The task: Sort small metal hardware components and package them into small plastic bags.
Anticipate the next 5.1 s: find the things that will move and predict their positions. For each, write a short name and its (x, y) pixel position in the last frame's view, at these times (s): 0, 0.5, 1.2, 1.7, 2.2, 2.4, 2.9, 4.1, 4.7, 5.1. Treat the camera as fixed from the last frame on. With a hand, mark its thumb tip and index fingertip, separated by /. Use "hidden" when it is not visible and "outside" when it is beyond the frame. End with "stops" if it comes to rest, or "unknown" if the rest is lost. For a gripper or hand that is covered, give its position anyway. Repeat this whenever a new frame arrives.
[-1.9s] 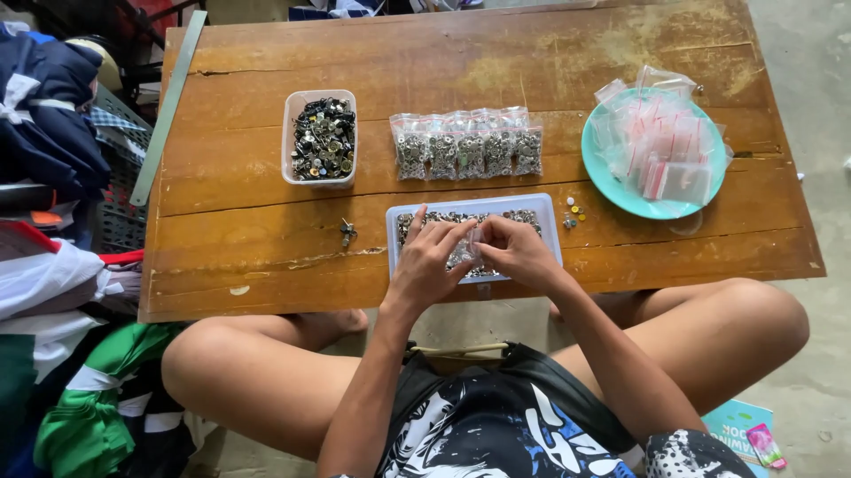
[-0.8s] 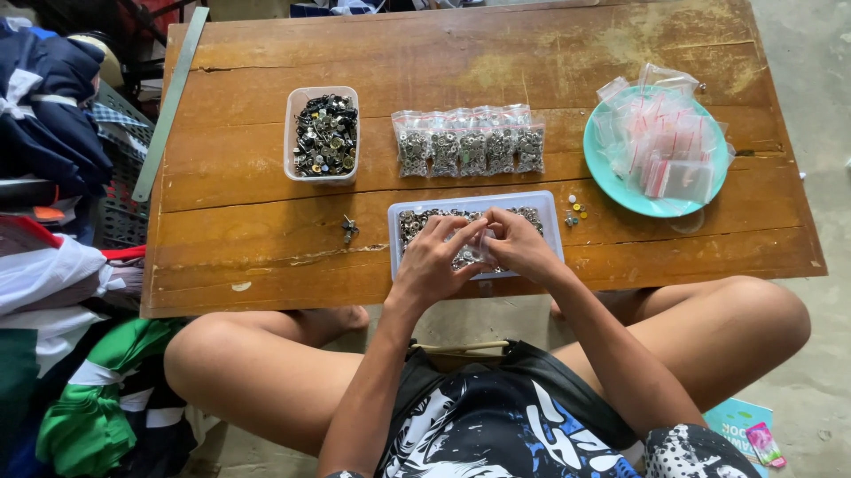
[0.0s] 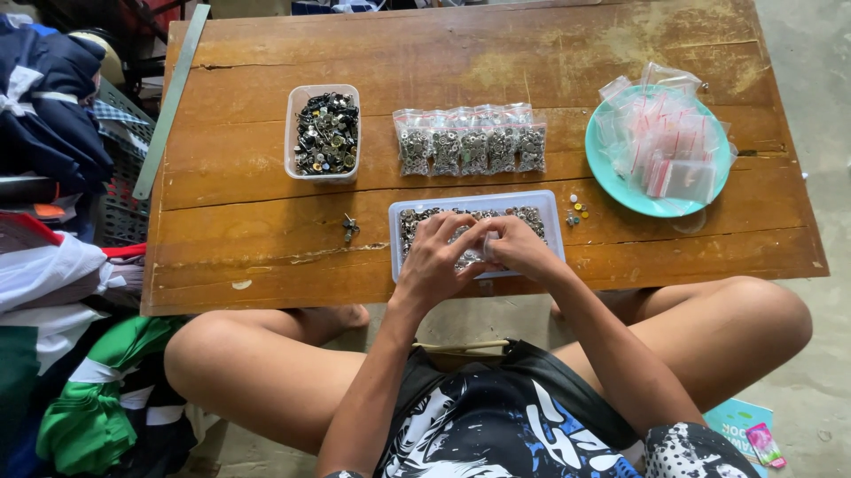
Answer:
small clear zip bag: (473, 251) (474, 249) (466, 234) (468, 234) (468, 233) (470, 234) (468, 238) (458, 239) (467, 245) (467, 245)
left hand: (485, 267)/(490, 224) (488, 264)/(489, 231) (478, 243)/(468, 212) (481, 245)/(470, 211) (480, 244)/(468, 210) (479, 247)/(471, 214) (480, 249)/(474, 218) (479, 242)/(461, 217) (490, 251)/(475, 209) (487, 251)/(478, 215)
right hand: (472, 245)/(468, 249) (474, 243)/(471, 249) (492, 228)/(485, 218) (481, 244)/(483, 238) (497, 235)/(487, 225) (498, 225)/(486, 216) (503, 232)/(482, 217) (470, 239)/(465, 227) (459, 227)/(453, 246) (462, 246)/(480, 267)

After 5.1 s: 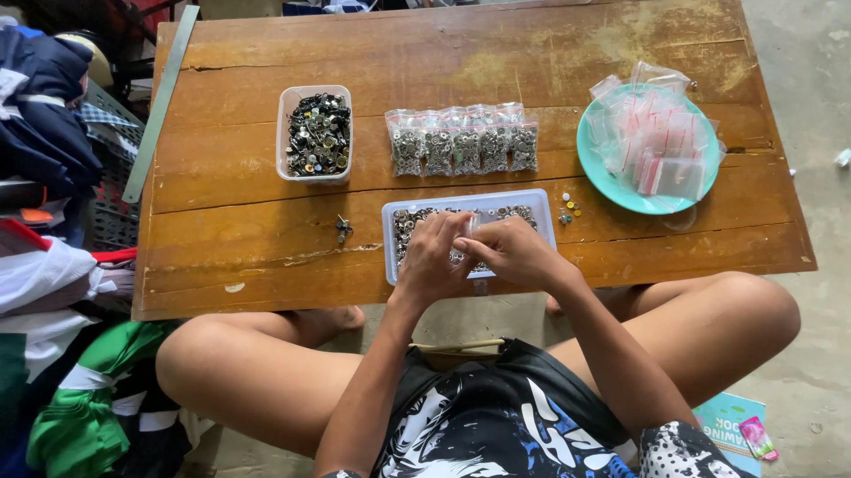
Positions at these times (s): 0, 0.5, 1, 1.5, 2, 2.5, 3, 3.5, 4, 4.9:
right hand: (457, 245)/(475, 266) (462, 250)/(483, 266) (469, 252)/(472, 251) (465, 257)/(484, 256) (489, 255)/(470, 228) (482, 265)/(484, 247) (482, 254)/(490, 253) (486, 244)/(487, 241) (495, 220)/(488, 207) (494, 228)/(477, 218)

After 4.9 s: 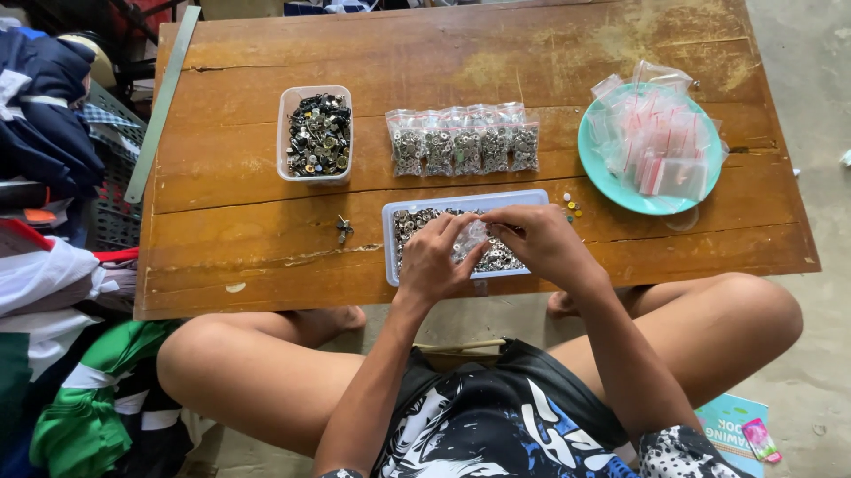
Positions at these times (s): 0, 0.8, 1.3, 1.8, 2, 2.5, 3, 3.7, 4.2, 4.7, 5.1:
small clear zip bag: (469, 238) (472, 237) (469, 237) (457, 226) (445, 220) (438, 222) (465, 231) (472, 237) (475, 240) (454, 226) (450, 227)
left hand: (485, 247)/(477, 219) (486, 244)/(476, 222) (487, 245)/(471, 222) (488, 233)/(464, 212) (469, 220)/(450, 209) (472, 227)/(438, 199) (484, 238)/(469, 218) (489, 246)/(479, 216) (491, 246)/(479, 217) (475, 225)/(467, 214) (470, 219)/(463, 209)
right hand: (495, 229)/(478, 219) (501, 224)/(480, 220) (494, 223)/(473, 215) (512, 216)/(502, 208) (470, 245)/(463, 224) (490, 225)/(480, 219) (516, 217)/(496, 199) (491, 226)/(473, 214) (497, 220)/(476, 217) (510, 211)/(501, 205) (476, 250)/(470, 240)

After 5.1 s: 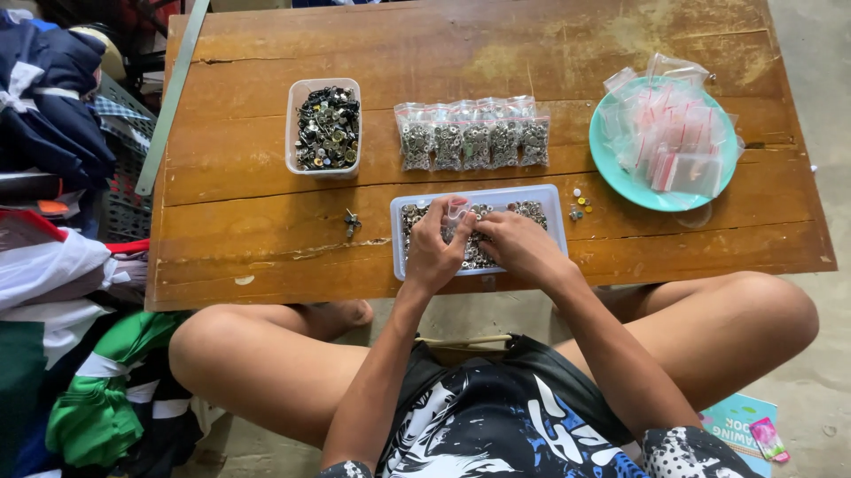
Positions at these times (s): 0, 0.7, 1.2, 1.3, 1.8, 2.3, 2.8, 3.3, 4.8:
small clear zip bag: (455, 222) (459, 221) (476, 226) (477, 227) (475, 231) (481, 232) (468, 224) (452, 221) (477, 232)
left hand: (476, 213)/(468, 203) (485, 222)/(468, 203) (493, 234)/(480, 216) (497, 236)/(481, 217) (495, 239)/(480, 223) (496, 242)/(481, 226) (486, 224)/(479, 216) (487, 224)/(456, 198) (494, 241)/(482, 224)
right hand: (482, 245)/(475, 234) (497, 232)/(484, 226) (500, 211)/(495, 196) (495, 212)/(491, 198) (507, 216)/(482, 209) (499, 215)/(481, 209) (511, 216)/(499, 206) (482, 253)/(470, 242) (492, 219)/(478, 213)

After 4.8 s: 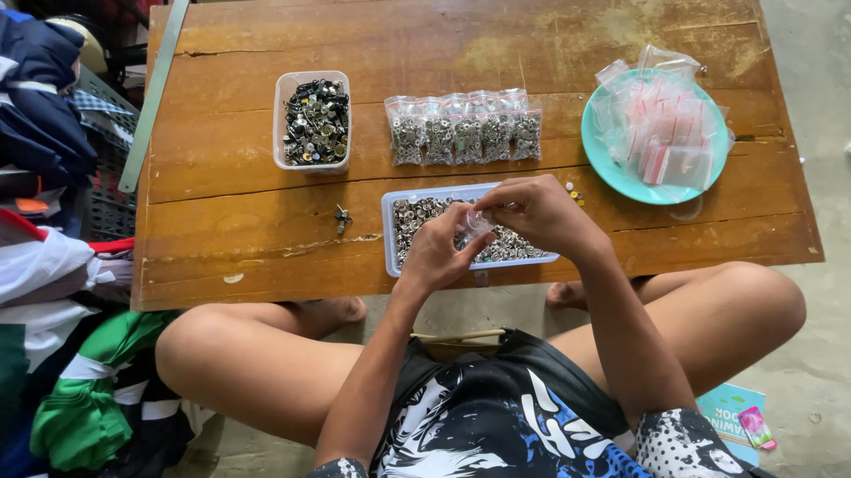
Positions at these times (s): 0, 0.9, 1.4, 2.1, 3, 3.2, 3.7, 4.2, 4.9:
small clear zip bag: (473, 227) (473, 227) (471, 228) (463, 227) (469, 224) (468, 222) (462, 221) (462, 217) (448, 218)
left hand: (491, 236)/(478, 219) (496, 239)/(480, 219) (492, 237)/(478, 218) (483, 237)/(475, 208) (485, 235)/(481, 220) (483, 231)/(475, 222) (482, 225)/(479, 220) (499, 246)/(468, 184) (475, 223)/(461, 202)
right hand: (488, 214)/(475, 208) (499, 209)/(479, 206) (494, 209)/(476, 208) (484, 223)/(473, 218) (493, 213)/(478, 208) (492, 216)/(477, 211) (491, 211)/(477, 207) (479, 220)/(461, 211) (507, 194)/(505, 186)

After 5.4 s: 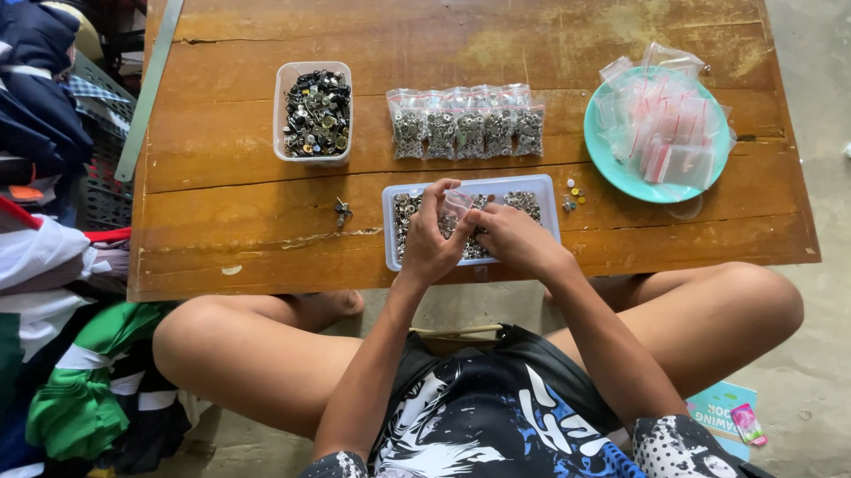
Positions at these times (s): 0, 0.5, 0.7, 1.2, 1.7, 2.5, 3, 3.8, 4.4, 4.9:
small clear zip bag: (455, 211) (460, 209) (461, 208) (461, 208) (462, 210) (466, 210) (468, 210) (469, 213) (468, 213) (480, 222)
pinch of small silver metal pieces: hidden hidden hidden hidden hidden hidden hidden hidden (493, 214) (510, 203)
left hand: (481, 216)/(462, 183) (483, 212)/(467, 188) (484, 212)/(470, 188) (484, 211)/(472, 186) (484, 214)/(471, 189) (479, 223)/(468, 208) (487, 214)/(470, 193) (489, 214)/(474, 193) (487, 215)/(473, 194) (496, 229)/(482, 202)
right hand: (480, 241)/(471, 225) (498, 213)/(489, 205) (504, 205)/(491, 195) (498, 220)/(493, 214) (519, 205)/(507, 196) (426, 184)/(416, 174) (575, 204)/(574, 196) (499, 226)/(502, 202) (495, 210)/(484, 202) (528, 206)/(505, 187)

